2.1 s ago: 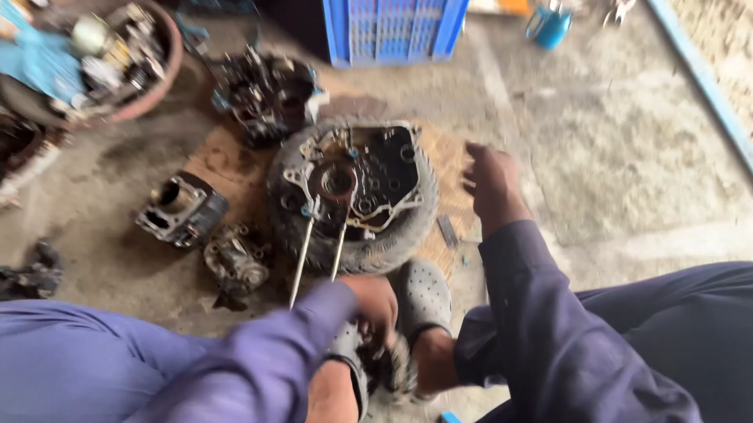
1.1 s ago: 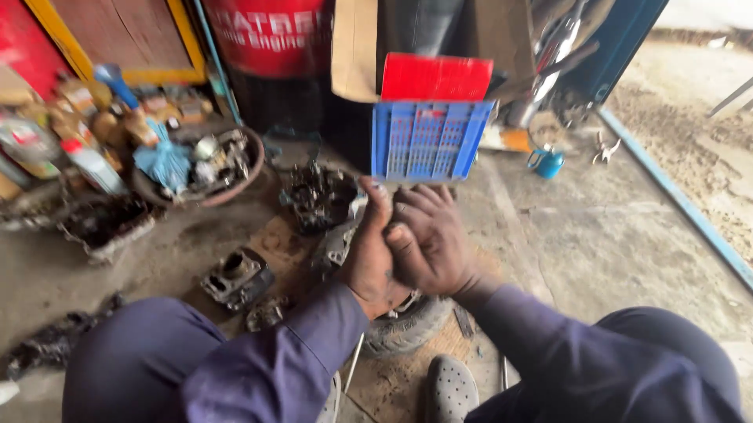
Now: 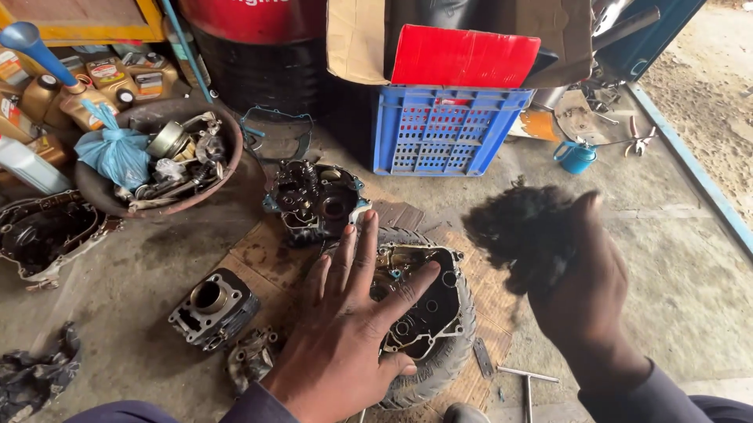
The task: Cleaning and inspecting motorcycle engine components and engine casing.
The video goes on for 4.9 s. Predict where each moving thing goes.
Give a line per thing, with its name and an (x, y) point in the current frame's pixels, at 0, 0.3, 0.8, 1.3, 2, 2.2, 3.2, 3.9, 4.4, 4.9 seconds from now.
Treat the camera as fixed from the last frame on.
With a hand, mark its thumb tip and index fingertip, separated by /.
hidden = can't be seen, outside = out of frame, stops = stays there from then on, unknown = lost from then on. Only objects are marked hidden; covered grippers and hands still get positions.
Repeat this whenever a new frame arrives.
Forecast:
wad of dirty cotton waste rag: (524, 235) (397, 319) (511, 255) (428, 260) (367, 287) (360, 338) (435, 243) (453, 304) (382, 313) (405, 292)
left hand: (414, 368)/(436, 262) (461, 420)/(440, 261) (337, 293)/(380, 245) (333, 280)/(444, 297) (324, 271)/(374, 280) (285, 243)/(369, 245) (339, 254)/(449, 261) (419, 285)/(415, 267) (338, 240)/(423, 253) (317, 239)/(396, 219)
right hand: (591, 199)/(509, 201) (404, 331)/(409, 317) (554, 207)/(509, 226) (430, 256)/(427, 247) (372, 309)/(357, 270) (343, 412)/(351, 342) (444, 233)/(444, 243) (506, 263)/(440, 270) (388, 341)/(371, 306) (403, 280)/(412, 263)

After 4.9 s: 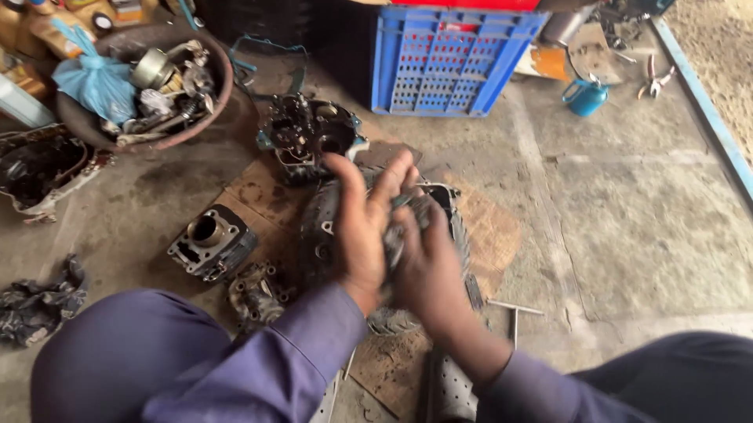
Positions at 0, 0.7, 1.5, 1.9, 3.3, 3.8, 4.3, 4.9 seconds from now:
wad of dirty cotton waste rag: (406, 229) (512, 153) (392, 174) (381, 140) (311, 188) (145, 165) (253, 164) (283, 180)
metal T-handle socket wrench: (514, 327) (514, 327) (514, 327) (514, 327) (514, 327) (514, 327) (433, 247) (373, 189)
left hand: (314, 166)/(399, 154) (374, 177)/(437, 205) (363, 151)/(390, 169) (368, 129)/(413, 123) (334, 150)/(326, 162) (171, 125)/(179, 137) (272, 140)/(254, 148) (279, 162)/(264, 149)
right hand: (404, 216)/(414, 201) (548, 140)/(469, 148) (408, 207)/(398, 203) (439, 207)/(397, 233) unknown

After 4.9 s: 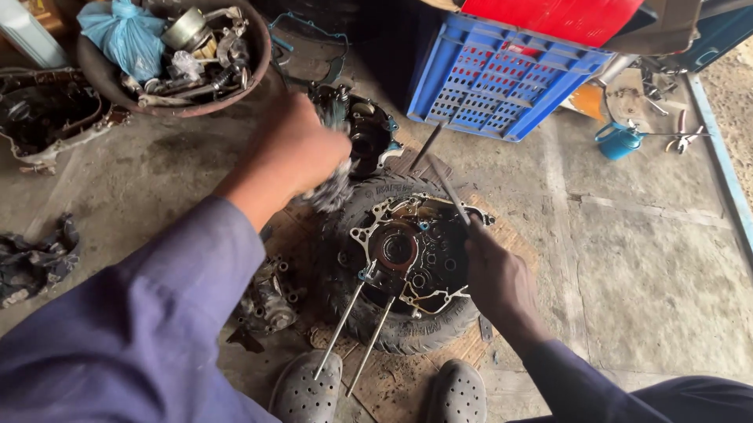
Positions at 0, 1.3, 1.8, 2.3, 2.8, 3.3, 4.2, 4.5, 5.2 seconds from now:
wad of dirty cotton waste rag: (332, 165) (313, 239) (308, 240) (311, 238) (318, 237) (324, 229) (323, 221) (317, 224) (319, 225)
metal T-handle socket wrench: (449, 190) (459, 183) (448, 190) (428, 210) (481, 205) (459, 245) (493, 239) (471, 242) (460, 248)
left hand: (335, 145)/(316, 129) (356, 221)/(328, 201) (359, 218)/(329, 200) (353, 215)/(329, 201) (362, 215)/(334, 196) (366, 208)/(336, 188) (375, 197)/(341, 174) (372, 201)/(336, 176) (372, 204)/(340, 180)
right hand: (468, 244)/(471, 220) (471, 239)/(472, 215) (461, 251)/(461, 223) (459, 258)/(456, 232) (481, 260)/(488, 263) (492, 280)/(494, 295) (496, 274)/(500, 288) (485, 280)/(492, 289) (476, 282)/(485, 296)

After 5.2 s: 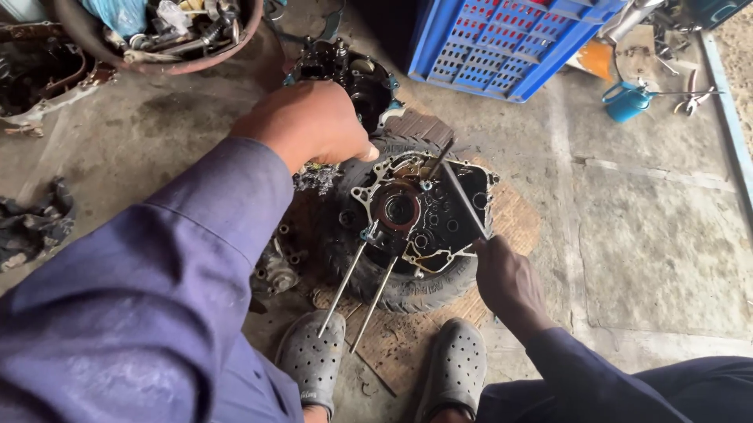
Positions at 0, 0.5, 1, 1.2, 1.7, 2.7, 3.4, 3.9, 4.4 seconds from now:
wad of dirty cotton waste rag: (315, 175) (318, 172) (326, 167) (313, 162) (287, 136) (298, 137) (288, 139) stops
metal T-handle socket wrench: (464, 202) (462, 202) (470, 192) (434, 221) (416, 238) (434, 227) (410, 244) (421, 230) (413, 231)
left hand: (372, 152)/(337, 127) (372, 147)/(335, 125) (378, 145)/(343, 122) (356, 128)/(322, 111) (322, 90)/(288, 76) (340, 97)/(297, 80) (332, 103)/(290, 84) (333, 97)/(295, 75) (332, 106)/(295, 90)
right hand: (478, 241)/(487, 256) (484, 240)/(489, 249) (477, 244)/(487, 257) (457, 261)/(462, 270) (446, 272)/(460, 285) (449, 270)/(460, 280) (443, 275)/(458, 282) (441, 269)/(453, 273) (440, 274)/(454, 282)

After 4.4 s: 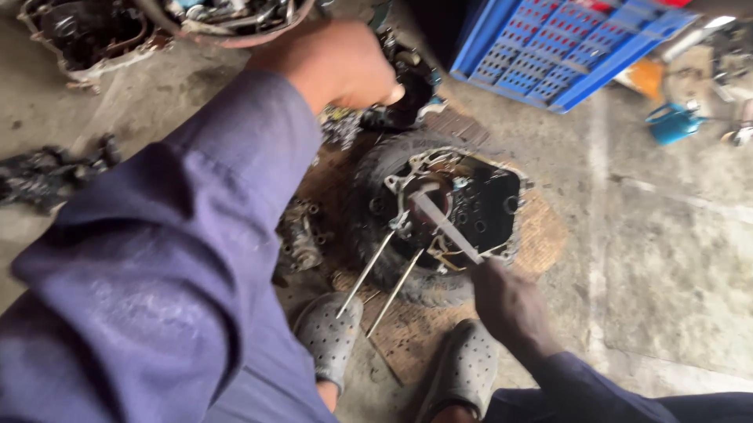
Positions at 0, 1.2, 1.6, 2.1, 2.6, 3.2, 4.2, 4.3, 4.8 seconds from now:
wad of dirty cotton waste rag: (344, 121) (344, 117) (350, 127) (351, 127) (311, 153) (337, 142) stops
metal T-handle socket wrench: (447, 229) (463, 221) (646, 181) (622, 171) (741, 139) (588, 192) (553, 220) (557, 217) (553, 224)
left hand: (392, 92)/(356, 73) (403, 89)/(363, 56) (409, 101)/(373, 74) (407, 105)/(373, 77) (385, 121)/(338, 95) (408, 118)/(362, 96) (407, 114)/(361, 90) stops
right hand: (469, 275)/(482, 286) (481, 268)/(491, 277) (613, 226)/(591, 247) (608, 207)/(580, 223) (697, 173)/(656, 189) (574, 235)/(586, 217) (566, 253)/(577, 231) (555, 254)/(564, 232) (562, 253)/(569, 233)

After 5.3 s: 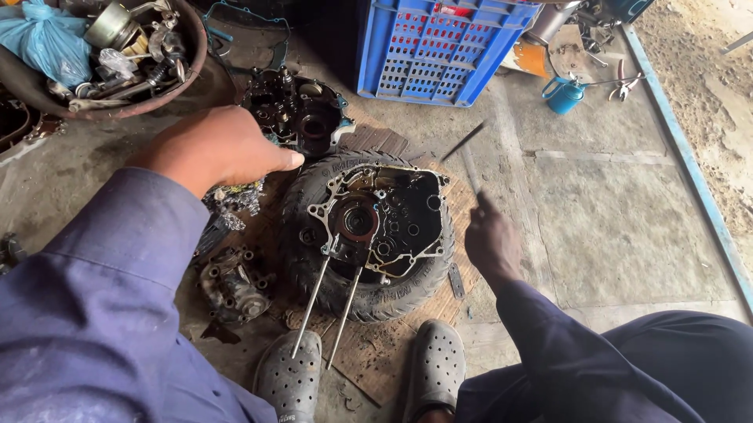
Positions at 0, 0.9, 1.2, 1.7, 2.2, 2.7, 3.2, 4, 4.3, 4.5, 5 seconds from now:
wad of dirty cotton waste rag: (235, 200) (238, 196) (214, 201) (223, 194) hidden hidden hidden (285, 81) (275, 51) (267, 50) (267, 50)
metal T-handle socket wrench: (473, 176) (380, 178) (378, 170) (374, 182) (412, 112) (517, 82) (542, 52) (487, 113) (492, 77) (416, 115) (404, 110)
crankcase half with two long studs: (379, 222) (379, 222) (379, 222) (379, 222) (379, 222) (359, 221) (352, 208) (357, 147) stops
left hand: (297, 162)/(252, 155) (290, 158)/(249, 148) (271, 161)/(224, 151) (272, 158)/(230, 149) (296, 227)/(269, 209) (336, 345)/(284, 300) (332, 311)/(296, 287) (327, 81)/(313, 103) (315, 35)/(311, 87) (307, 24)/(318, 71) (295, 13)/(314, 63)
right hand: (481, 212)/(488, 190) (399, 220)/(398, 193) (395, 216)/(390, 189) (394, 216)/(391, 195) (446, 159)/(447, 145) (519, 115)/(519, 109) (545, 110)/(538, 106) (502, 162)/(498, 156) (492, 150)/(502, 122) (444, 160)/(447, 131) (427, 155)/(430, 119)

